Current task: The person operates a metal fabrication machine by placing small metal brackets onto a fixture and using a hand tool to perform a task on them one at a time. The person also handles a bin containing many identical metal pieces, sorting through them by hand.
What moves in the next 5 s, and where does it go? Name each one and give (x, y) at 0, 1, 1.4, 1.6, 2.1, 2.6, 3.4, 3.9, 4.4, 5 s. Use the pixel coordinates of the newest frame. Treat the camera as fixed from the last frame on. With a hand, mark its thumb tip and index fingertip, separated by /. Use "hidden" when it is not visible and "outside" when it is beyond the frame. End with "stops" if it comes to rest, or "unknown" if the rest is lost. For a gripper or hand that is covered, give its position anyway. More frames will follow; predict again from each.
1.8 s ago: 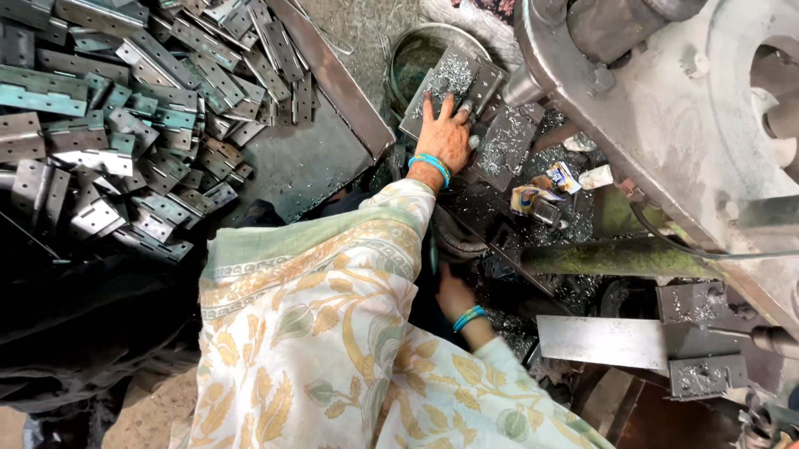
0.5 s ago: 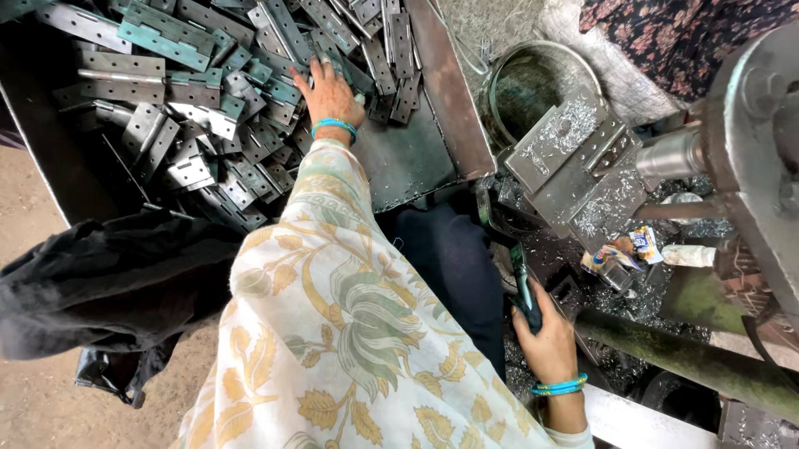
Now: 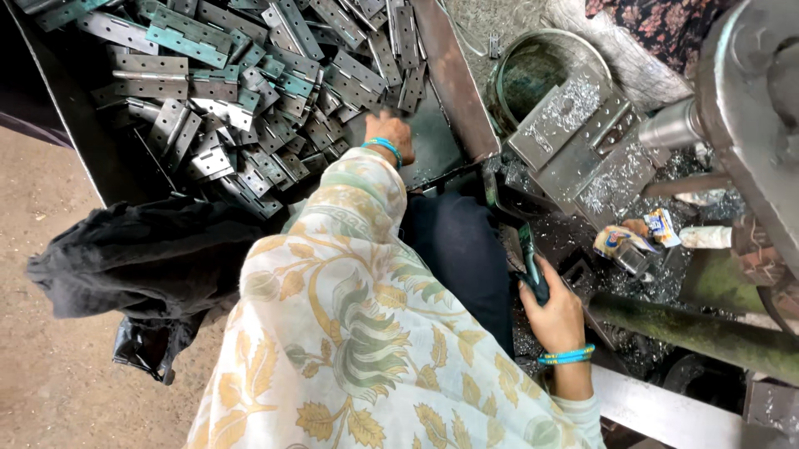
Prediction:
dark green machine lever handle: (532, 264) (544, 271) (546, 276) (549, 279) (549, 274) (500, 266) (493, 267) (488, 272) (514, 275) (513, 268)
steel hinge with holes: hidden (380, 116) (414, 113) (545, 138) (571, 160) (581, 142) (589, 135) (595, 129) (603, 122) (604, 116)
left hand: (403, 148)/(399, 143) (396, 149)/(400, 139) (418, 143)/(425, 136) (520, 153)/(540, 148) (544, 186)/(551, 173) (549, 173)/(548, 165) (557, 164)/(559, 155) (564, 157)/(568, 146) stops
right hand: (521, 283)/(538, 254) (521, 287)/(539, 257) (518, 287)/(540, 258) (520, 288)/(543, 259) (519, 289)/(543, 258) (472, 299)/(502, 275) (469, 300)/(491, 279) (469, 304)/(490, 277) (495, 296)/(512, 274) (496, 294)/(514, 272)

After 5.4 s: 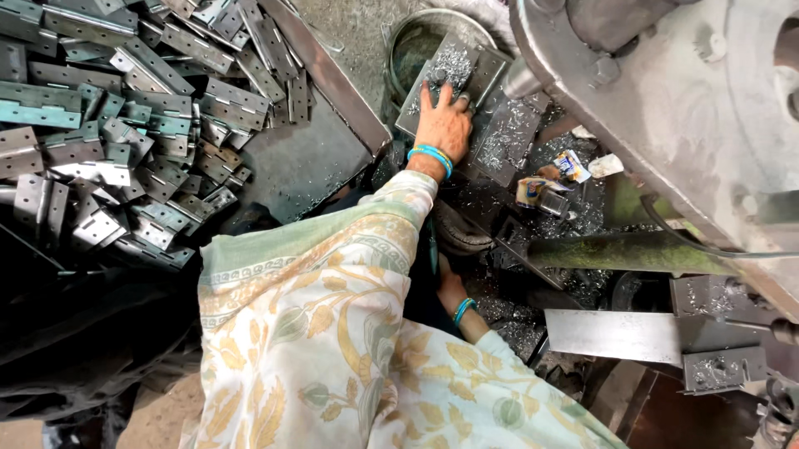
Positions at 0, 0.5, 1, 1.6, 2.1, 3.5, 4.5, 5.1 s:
dark green machine lever handle: (433, 254) (454, 242) (454, 243) (459, 242) (459, 242) (436, 246) (451, 245) (446, 248)
steel hinge with holes: (486, 82) (476, 121) (469, 135) (497, 172) (474, 137) (480, 98) (486, 85) (491, 81)
left hand: (465, 128)/(465, 119) (455, 167)/(450, 159) (450, 165)/(449, 153) (479, 162)/(483, 142) (461, 162)/(459, 140) (460, 132)/(461, 124) (464, 133)/(463, 119) (469, 117)/(467, 96)
right hand: (425, 281)/(438, 253) (443, 264)/(456, 246) (442, 260)/(456, 244) (501, 191)/(517, 176) (466, 186)/(474, 157) (432, 272)/(446, 234) (443, 263)/(458, 230) (442, 265)/(452, 233)

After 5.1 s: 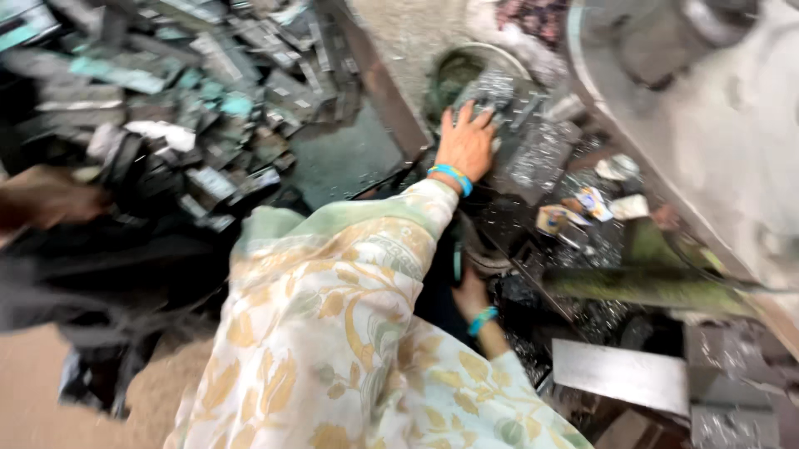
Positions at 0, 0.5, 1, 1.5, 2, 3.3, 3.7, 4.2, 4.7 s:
dark green machine lever handle: (457, 261) (461, 246) (464, 240) (463, 248) (466, 249) (452, 261) (451, 270) (459, 266) (458, 265)
steel hinge with holes: hidden hidden hidden (311, 111) (384, 114) (496, 135) (503, 134) (509, 127) (509, 114)
left hand: (497, 139)/(498, 120) (320, 124)/(309, 111) (308, 112)/(295, 90) (343, 164)/(334, 136) (369, 143)/(390, 124) (479, 169)/(481, 156) (485, 161)/(484, 155) (488, 154)/(487, 146) (487, 155)/(486, 146)
right hand: (450, 278)/(463, 248) (453, 270)/(467, 241) (455, 273)/(466, 246) (452, 272)/(460, 248) (446, 272)/(458, 248) (431, 287)/(459, 253) (436, 291)/(457, 256) (450, 288)/(467, 256) (448, 283)/(466, 252)

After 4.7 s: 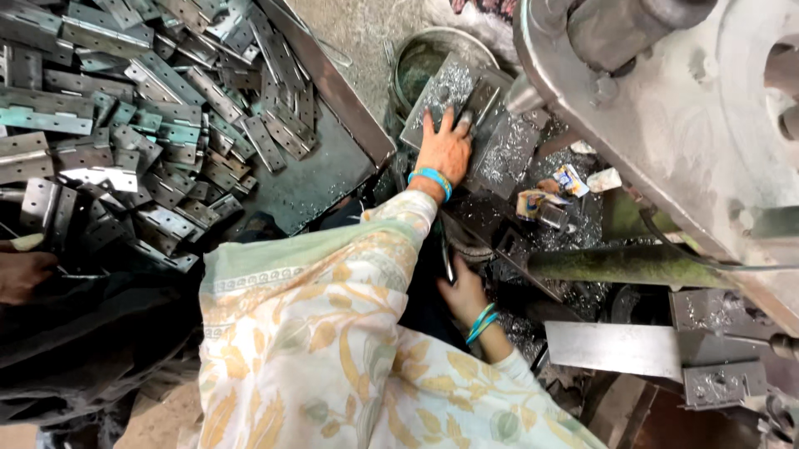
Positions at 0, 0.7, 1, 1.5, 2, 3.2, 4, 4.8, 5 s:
dark green machine lever handle: (447, 262) (446, 262) (435, 277) (446, 253) (445, 248) hidden (444, 264) (448, 263) (436, 267)
steel hinge with holes: (482, 104) (488, 104) (489, 107) (484, 118) (464, 146) hidden (474, 143) (480, 130) (481, 121)
left hand: (464, 148)/(462, 139) (468, 143)/(468, 131) (471, 144)/(470, 131) (463, 155)/(464, 145) (446, 179)/(444, 169) (537, 292)/(526, 213) (463, 170)/(460, 159) (465, 161)/(464, 151) (466, 157)/(464, 146)
right hand: (439, 281)/(454, 247) (439, 283)/(453, 248) (426, 286)/(437, 256) (437, 275)/(450, 248) (436, 270)/(452, 235) (468, 192)/(475, 177) (436, 301)/(454, 256) (440, 285)/(457, 247) (427, 288)/(444, 252)

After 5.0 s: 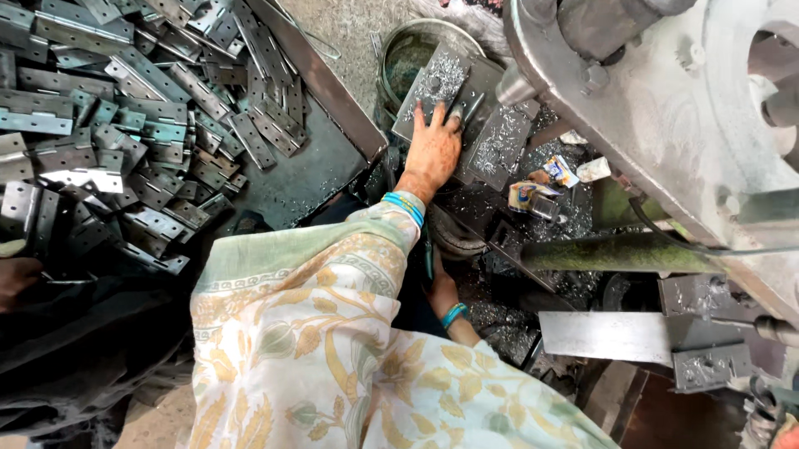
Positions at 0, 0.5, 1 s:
steel hinge with holes: (471, 111) (477, 106) (481, 96)
right hand: (421, 280)/(438, 243) (426, 286)/(443, 248) (437, 274)/(452, 239)

